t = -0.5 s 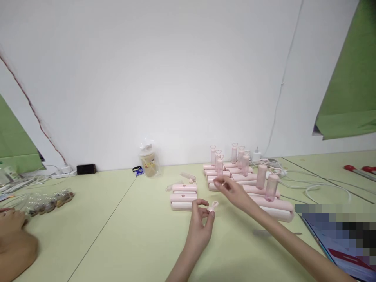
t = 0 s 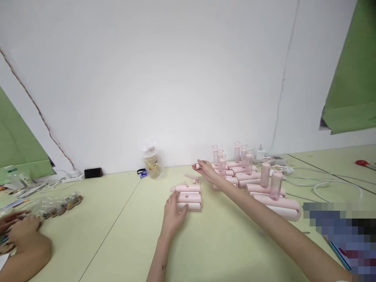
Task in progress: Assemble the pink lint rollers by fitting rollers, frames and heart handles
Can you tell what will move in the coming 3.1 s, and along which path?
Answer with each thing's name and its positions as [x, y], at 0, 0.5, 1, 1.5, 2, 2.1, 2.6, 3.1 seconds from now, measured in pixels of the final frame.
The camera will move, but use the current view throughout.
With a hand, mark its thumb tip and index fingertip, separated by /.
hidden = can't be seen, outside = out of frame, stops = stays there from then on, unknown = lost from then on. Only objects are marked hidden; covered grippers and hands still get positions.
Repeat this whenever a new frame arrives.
pink lint roller: [189, 202] [195, 213] [232, 241] stops
translucent pink handle tube: [191, 176] [190, 176] [230, 201] [233, 219] [233, 225] [235, 225] [229, 219] [230, 221]
left hand: [185, 204]/[182, 193] [194, 219]/[189, 209] [231, 255]/[225, 230] [233, 257]/[227, 230] [233, 258]/[226, 230] [233, 257]/[226, 230] [232, 257]/[225, 232] [236, 259]/[224, 236]
right hand: [191, 163]/[191, 161] [190, 173]/[192, 169] [230, 192]/[230, 189] [235, 218]/[232, 213] [246, 230]/[233, 223] [250, 230]/[233, 224] [226, 219]/[230, 221] [226, 213]/[235, 220]

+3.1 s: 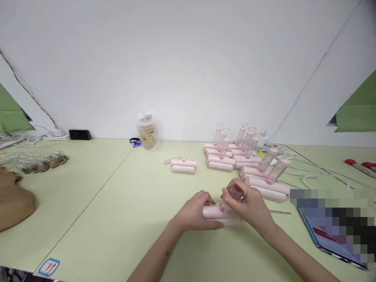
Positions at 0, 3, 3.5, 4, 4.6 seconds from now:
translucent pink handle tube: [230, 199] [220, 197] [220, 199] [221, 199] [226, 198]
pink heart handle cap: hidden hidden hidden [347, 208] [234, 183]
left hand: [223, 229]/[215, 209] [218, 225]/[214, 205] [217, 227]/[214, 206] [219, 230]/[216, 202] [237, 205]/[237, 200]

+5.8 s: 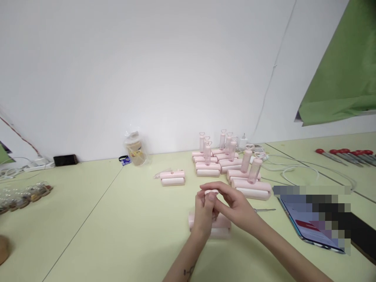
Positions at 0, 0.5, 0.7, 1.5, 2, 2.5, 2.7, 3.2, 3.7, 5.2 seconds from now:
pink lint roller: [211, 225] [210, 224] [209, 224] [207, 208] [212, 179] stops
pink lint roller: [173, 179] [173, 179] [173, 179] [173, 179] [173, 179] [180, 206] [188, 215] [221, 234] stops
translucent pink handle tube: hidden hidden hidden [209, 187] [213, 163] stops
translucent pink handle tube: [161, 174] [161, 174] [161, 174] [161, 174] [161, 174] [161, 174] [158, 178] [211, 196] [220, 214] [213, 213]
pink heart handle cap: [211, 193] [212, 192] [211, 194] [212, 168] [215, 151] stops
left hand: [212, 190]/[212, 208] [217, 190]/[216, 201] [215, 190]/[213, 204] [174, 179]/[177, 184] [172, 185]/[164, 171] [177, 213]/[175, 200] [184, 226]/[183, 207] [217, 247]/[212, 225] [219, 246]/[213, 225] [216, 247]/[210, 226]
right hand: [209, 194]/[200, 189] [206, 195]/[197, 202] [204, 196]/[195, 200] [205, 176]/[204, 173] [211, 157]/[215, 144] [161, 169]/[160, 164] [159, 177]/[159, 172] [219, 184]/[215, 187] [223, 214]/[221, 213] [211, 220]/[209, 211]

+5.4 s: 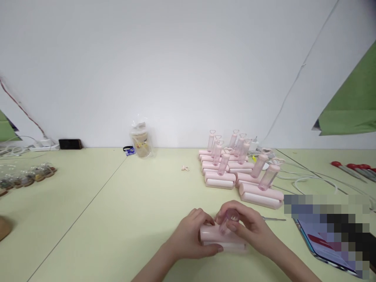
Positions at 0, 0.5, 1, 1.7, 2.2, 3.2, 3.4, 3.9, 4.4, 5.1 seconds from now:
pink lint roller: [223, 238] [211, 236] [216, 240] [221, 246] [221, 244] [216, 242] [221, 247] stops
translucent pink handle tube: [228, 221] [217, 222] [239, 236] [234, 234] [228, 237] hidden hidden [231, 232] [229, 234] hidden
pink heart handle cap: [185, 168] [184, 167] [216, 178] [233, 212] [226, 210] [224, 209] [223, 209] [218, 194] [227, 210] [228, 208]
left hand: [218, 252]/[214, 228] [204, 251]/[210, 229] [208, 233]/[205, 201] [202, 198]/[228, 223] [205, 196]/[231, 221] [232, 209]/[224, 217] [225, 210]/[223, 223] [208, 204]/[225, 230] [205, 201]/[229, 217] [229, 202]/[224, 223]
right hand: [227, 222]/[221, 221] [178, 169]/[177, 164] [209, 178]/[207, 172] [224, 210]/[225, 210] [219, 217]/[215, 209] [222, 214]/[210, 211] [217, 211]/[209, 208] [212, 193]/[203, 200] [218, 207]/[218, 213] [215, 212]/[203, 220]

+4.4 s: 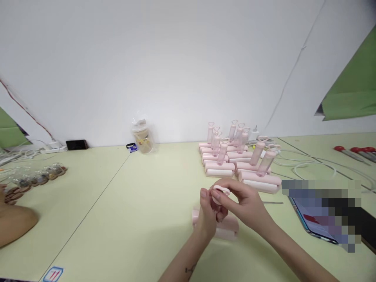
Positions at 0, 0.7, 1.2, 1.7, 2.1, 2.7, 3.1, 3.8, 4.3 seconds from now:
pink lint roller: [217, 224] [216, 225] [217, 224] [215, 221] [213, 222] [219, 225] [222, 228] [218, 227] [223, 236]
pink heart handle cap: [220, 192] [221, 190] [219, 191] [222, 193] [221, 196] [220, 195] [221, 198] [227, 196] [219, 194]
left hand: [202, 186]/[226, 201] [224, 187]/[221, 206] [220, 188]/[218, 203] unknown
right hand: [214, 191]/[214, 197] [211, 195]/[200, 203] [210, 200]/[197, 207] [207, 194]/[207, 213] [204, 192]/[206, 216] [224, 193]/[208, 187] [214, 192]/[206, 195] [216, 194]/[209, 214] [223, 202]/[210, 189]

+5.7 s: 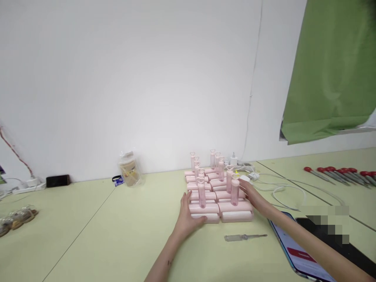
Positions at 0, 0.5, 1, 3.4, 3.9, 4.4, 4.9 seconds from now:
pink lint roller: [202, 198] [202, 196] [201, 196] [171, 201] stops
pink lint roller: [203, 213] [205, 211] [207, 213] [177, 220] [177, 212] [185, 232] [198, 230]
pink lint roller: hidden [241, 216] [239, 214] [206, 211] [202, 204] stops
pink lint roller: hidden [229, 196] [197, 193] stops
pink lint roller: [222, 185] [222, 185] [222, 185] hidden [194, 184] stops
pink lint roller: [217, 177] [217, 177] [217, 177] hidden [192, 177] stops
translucent pink handle tube: [201, 179] [201, 178] [201, 179] [169, 184] stops
translucent pink handle tube: [202, 196] [204, 195] [206, 196] [175, 203] [175, 194] [184, 213] [231, 220]
pink heart handle cap: [201, 171] [201, 171] [201, 171] [168, 173] stops
pink heart handle cap: [201, 182] [203, 182] [205, 182] [173, 189] [173, 182] [183, 197] [253, 212]
clear-handled screwdriver: [244, 237] [244, 237] [244, 237] [244, 237] [244, 237] [232, 230] [224, 229]
left hand: [203, 218]/[190, 193] [205, 217]/[192, 194] [206, 217]/[189, 192] [157, 178]/[156, 176] [172, 219]/[168, 209] [179, 244]/[177, 224] [189, 250]/[180, 219]

